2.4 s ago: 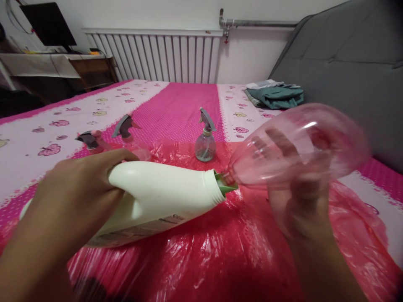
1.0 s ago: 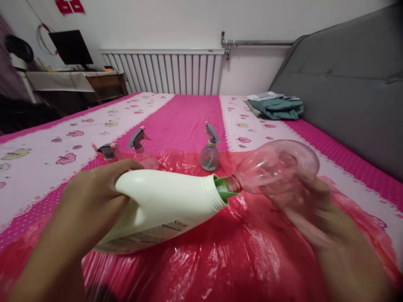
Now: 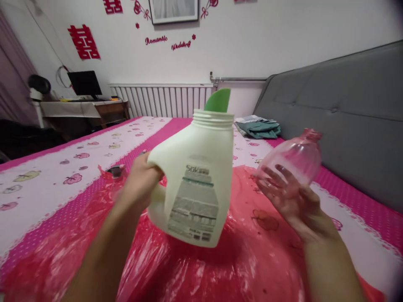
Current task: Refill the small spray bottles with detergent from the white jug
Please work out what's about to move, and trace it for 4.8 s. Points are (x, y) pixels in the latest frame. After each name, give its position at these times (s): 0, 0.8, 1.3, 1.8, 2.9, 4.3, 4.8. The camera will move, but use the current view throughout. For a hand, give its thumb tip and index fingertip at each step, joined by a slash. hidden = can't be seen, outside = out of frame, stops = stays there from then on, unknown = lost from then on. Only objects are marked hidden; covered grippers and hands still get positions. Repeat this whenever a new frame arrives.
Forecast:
white detergent jug: (195, 179) (239, 169) (251, 166) (248, 167) (238, 169) stops
clear pink spray bottle: (291, 165) (326, 165) (306, 164) (295, 168) (201, 207) (204, 203) (199, 209)
grey and pink spray head: hidden (174, 199) (174, 199) (174, 199) (149, 171) (185, 170) (183, 168)
right hand: (298, 180)/(278, 166) (322, 177)/(313, 165) (303, 179)/(298, 162) (293, 184)/(289, 163) (195, 223)/(205, 196) (195, 216)/(209, 191) (198, 224)/(199, 196)

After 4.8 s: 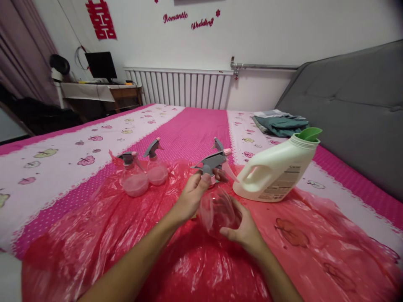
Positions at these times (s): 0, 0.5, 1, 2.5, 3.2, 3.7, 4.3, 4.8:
clear pink spray bottle: (218, 211) (223, 207) (225, 210) (229, 230) (224, 229) (219, 222) (213, 215) (214, 221)
grey and pink spray head: (213, 163) (209, 161) (214, 158) (206, 164) (202, 165) (198, 167) (189, 166) (183, 171)
left hand: (210, 173)/(224, 176) (220, 176)/(217, 173) (211, 174)/(215, 167) (207, 177)/(217, 175) (213, 178)/(212, 179) (211, 172)/(218, 171) (200, 172)/(210, 174) (197, 164)/(204, 183)
right hand: (219, 230)/(217, 195) (221, 222)/(225, 191) (238, 218)/(226, 193) (236, 203)/(213, 208) (240, 204)/(210, 205) unknown

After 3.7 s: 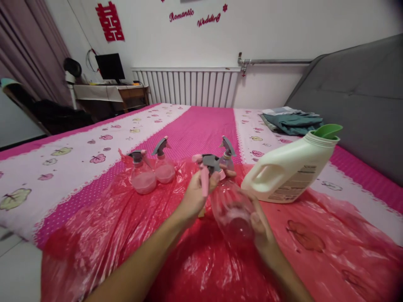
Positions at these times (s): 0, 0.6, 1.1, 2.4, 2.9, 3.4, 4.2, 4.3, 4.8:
clear pink spray bottle: (228, 221) (222, 213) (224, 220) (200, 181) (201, 168) (199, 168) stops
grey and pink spray head: (208, 164) (199, 162) (193, 168) (160, 138) (197, 147) stops
clear pink spray bottle: (164, 171) (164, 171) (164, 171) (164, 171) (164, 171) (164, 171) (164, 171) (164, 171) (167, 151)
grey and pink spray head: (161, 147) (161, 147) (161, 147) (161, 147) (161, 147) (161, 147) (165, 142) (167, 142) (161, 113)
left hand: (222, 169)/(227, 168) (210, 169)/(219, 171) (207, 161)/(213, 180) (195, 146)/(196, 152) (206, 150)/(199, 146) unknown

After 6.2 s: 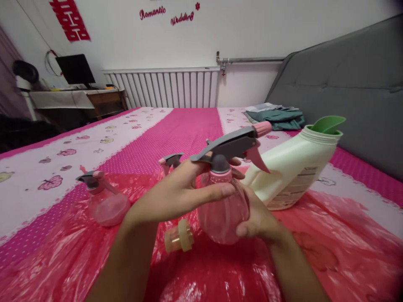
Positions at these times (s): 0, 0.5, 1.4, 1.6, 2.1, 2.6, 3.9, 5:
clear pink spray bottle: (223, 210) (231, 204) (241, 201) (236, 202) (238, 198) (230, 197) (226, 201) (289, 194)
grey and pink spray head: (232, 147) (249, 133) (235, 154) (244, 153) (244, 154) (226, 152) hidden (227, 263)
left hand: (237, 192)/(242, 165) (242, 163)/(256, 159) (268, 180)/(247, 172) (251, 182)/(255, 166) (260, 181)/(254, 162) (258, 171)/(234, 162) unknown
right hand: (237, 241)/(209, 175) (239, 244)/(224, 171) (219, 221)/(230, 167) (223, 222)/(232, 169) (223, 218)/(228, 174) (215, 221)/(223, 178) (215, 224)/(223, 181) (276, 217)/(283, 169)

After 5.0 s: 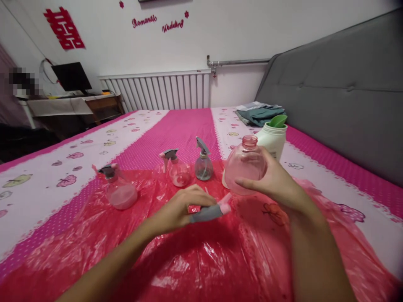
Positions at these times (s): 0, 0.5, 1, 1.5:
white detergent jug: (269, 146) (269, 146) (258, 159) (272, 159)
clear pink spray bottle: (245, 169) (286, 183) (323, 182) (371, 186)
grey and pink spray head: (207, 211) (214, 220) stops
left hand: (213, 216)/(219, 214) (231, 186)/(232, 171) (248, 155)/(243, 154) (247, 145)/(240, 145)
right hand: (232, 179)/(243, 154) (270, 192)/(278, 163) (304, 192)/(316, 161) (343, 193)/(364, 165)

